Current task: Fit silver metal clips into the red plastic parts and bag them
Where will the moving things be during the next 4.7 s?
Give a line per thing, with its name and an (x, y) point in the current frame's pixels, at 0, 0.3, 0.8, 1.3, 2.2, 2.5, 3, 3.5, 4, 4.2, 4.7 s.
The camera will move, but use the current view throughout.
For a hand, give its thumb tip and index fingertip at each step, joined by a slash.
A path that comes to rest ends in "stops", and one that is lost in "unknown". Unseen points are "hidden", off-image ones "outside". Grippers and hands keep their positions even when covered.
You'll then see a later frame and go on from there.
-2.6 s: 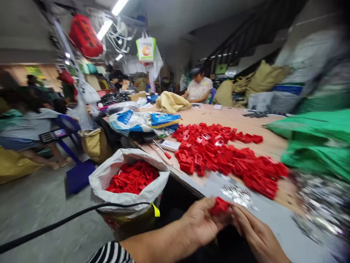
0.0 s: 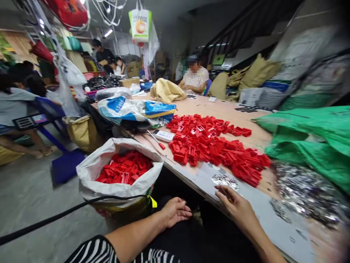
red plastic part: hidden hidden (197, 173) (206, 206) (207, 208) (210, 212) (210, 213) (225, 213) (226, 224) (228, 227) (229, 234)
small yellow-handled screwdriver: (223, 192) (201, 175) (205, 174) (223, 210) (262, 205) (307, 233) (298, 233) (276, 232) (251, 227) (250, 229) (253, 237)
silver metal clip: hidden hidden hidden hidden hidden hidden (283, 221) (253, 217) (234, 215) (234, 217) (236, 225)
left hand: (186, 202)/(183, 203) (187, 203)/(184, 204) (187, 201)/(186, 203) (205, 203)/(204, 196) (206, 205)/(205, 194) (210, 209)/(208, 197) (212, 211)/(209, 199) (224, 209)/(225, 201) (226, 213)/(233, 218) (227, 214)/(233, 223) (231, 222)/(238, 225)
right hand: (217, 191)/(215, 188) (200, 176)/(195, 167) (200, 174)/(200, 178) (216, 209)/(214, 209) (258, 203)/(254, 201) (305, 232)/(298, 230) (292, 229)/(289, 230) (262, 223)/(258, 223) (242, 222)/(232, 218) (241, 225)/(230, 222) (242, 230)/(233, 234)

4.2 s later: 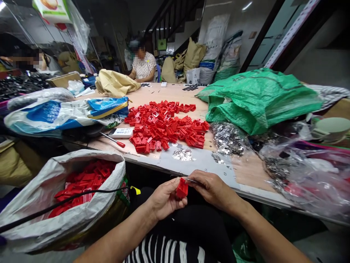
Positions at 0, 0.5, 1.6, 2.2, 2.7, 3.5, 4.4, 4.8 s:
red plastic part: (182, 188) (184, 193) (184, 190) (183, 190) (182, 199) (179, 192) (181, 227) (171, 201)
small yellow-handled screwdriver: (195, 182) (197, 186) (196, 181) (199, 177) (194, 184) (196, 193) (201, 226) (192, 193)
left hand: (180, 179)/(185, 184) (183, 184)/(189, 183) (182, 180)/(185, 182) (181, 179)/(184, 180) (184, 188)/(188, 183) (184, 201)/(183, 183) (188, 239)/(191, 223) (172, 205)/(174, 192)
right hand: (189, 182)/(184, 183) (190, 186)/(186, 192) (188, 182)/(191, 187) (188, 180)/(191, 182) (185, 188)/(192, 189) (183, 191)/(184, 185) (191, 229)/(186, 219) (184, 192)/(181, 189)

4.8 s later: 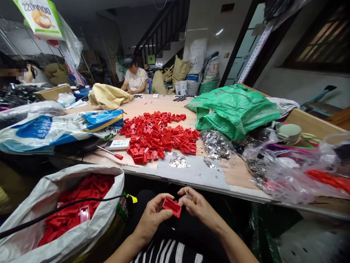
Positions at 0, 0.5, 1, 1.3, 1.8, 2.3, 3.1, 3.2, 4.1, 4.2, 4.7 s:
red plastic part: (172, 207) (166, 184) (169, 172) (169, 169) (168, 166) (167, 167) (169, 168) (169, 168) (168, 170) (168, 169) (166, 172)
small yellow-handled screwdriver: (190, 197) (192, 166) (193, 162) (194, 159) (181, 170) (180, 166) (178, 172) (178, 172) (177, 171) (176, 170) hidden
silver metal clip: hidden hidden hidden (189, 162) (173, 169) hidden hidden hidden hidden hidden hidden
left hand: (173, 210)/(173, 198) (167, 182)/(167, 174) (170, 171)/(168, 164) (170, 167)/(168, 160) (170, 166)/(169, 158) (172, 171)/(170, 162) (173, 173)/(173, 162) (173, 173)/(173, 162) (166, 164)/(167, 166) (165, 165)/(168, 166) (163, 167)/(165, 168)
right hand: (183, 197)/(179, 195) (191, 166)/(189, 165) (191, 164)/(191, 164) (190, 160)/(190, 162) (176, 169)/(175, 173) (180, 168)/(175, 166) (177, 172)/(174, 173) (178, 172)/(174, 173) (175, 172)/(170, 164) (174, 172)/(169, 166) (171, 169)/(168, 171)

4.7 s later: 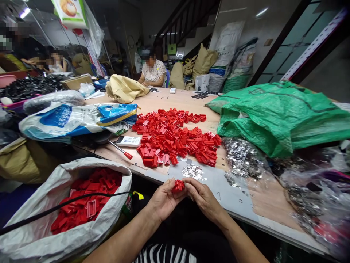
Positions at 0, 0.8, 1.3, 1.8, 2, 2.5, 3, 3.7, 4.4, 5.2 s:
red plastic part: hidden hidden (173, 175) (187, 190) (183, 188) (184, 189) (184, 190) (185, 189) (183, 193) (186, 193)
small yellow-handled screwdriver: hidden hidden (180, 180) (205, 186) (246, 190) (242, 186) (247, 194) (207, 192) (200, 192) (203, 191)
silver metal clip: hidden hidden hidden hidden hidden hidden (234, 190) (197, 189) (188, 188) hidden
left hand: (175, 179)/(177, 181) (153, 177)/(163, 178) (177, 186)/(173, 172) (191, 195)/(189, 184) (190, 193)/(185, 181) (190, 193)/(186, 184) (188, 193)/(184, 184) (189, 194)/(188, 184) (189, 196)/(188, 186) (191, 197)/(190, 187)
right hand: (185, 185)/(180, 185) (169, 166)/(166, 161) (172, 180)/(168, 178) (204, 186)/(198, 185) (239, 189)/(237, 190) (241, 188)/(238, 184) (242, 195)/(239, 191) (202, 190)/(201, 192) (191, 190)/(190, 194) (194, 189)/(195, 192)

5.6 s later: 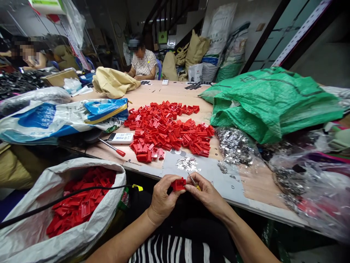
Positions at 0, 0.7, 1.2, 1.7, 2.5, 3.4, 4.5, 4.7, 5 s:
red plastic part: (179, 185) (172, 177) (175, 176) (174, 175) (178, 182) (177, 188) (174, 179) stops
small yellow-handled screwdriver: (195, 183) (184, 181) (182, 180) (185, 181) (190, 183) (189, 184) (202, 169) stops
left hand: (184, 189)/(182, 179) (173, 180)/(179, 169) (174, 180)/(180, 167) (172, 180)/(180, 167) (183, 187)/(181, 176) (183, 193)/(181, 183) (177, 182)/(174, 173) (177, 182)/(173, 172) (177, 181)/(173, 167)
right hand: (186, 183)/(188, 184) (185, 182)/(179, 178) (181, 181)/(177, 180) (182, 181)/(177, 180) (187, 183)/(187, 185) (183, 185)/(184, 185) (202, 169)/(200, 170) stops

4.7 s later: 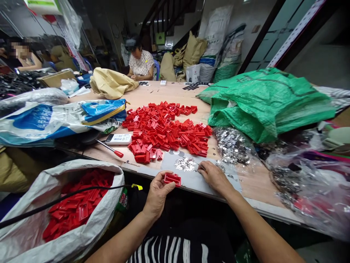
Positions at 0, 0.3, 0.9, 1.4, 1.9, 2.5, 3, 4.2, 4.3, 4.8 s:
small yellow-handled screwdriver: (201, 169) (202, 168) (188, 183) (190, 178) (186, 181) (186, 181) (185, 181) (185, 181) (181, 182) hidden
silver metal clip: hidden (197, 169) (178, 182) hidden hidden hidden hidden hidden hidden hidden
left hand: (175, 182)/(171, 172) (175, 181)/(171, 168) (174, 179)/(172, 166) (177, 181)/(174, 168) (177, 180)/(180, 168) (177, 180)/(180, 169) (178, 181)/(180, 169) (169, 174)/(168, 174) (167, 173)/(170, 174) (166, 173)/(171, 176)
right hand: (200, 170)/(200, 171) (198, 171)/(197, 170) (180, 183)/(178, 187) (186, 181)/(181, 178) (185, 182)/(180, 180) (183, 180)/(179, 181) (184, 181)/(180, 181) (183, 181)/(178, 172) (179, 185)/(173, 172) (178, 179)/(171, 180)

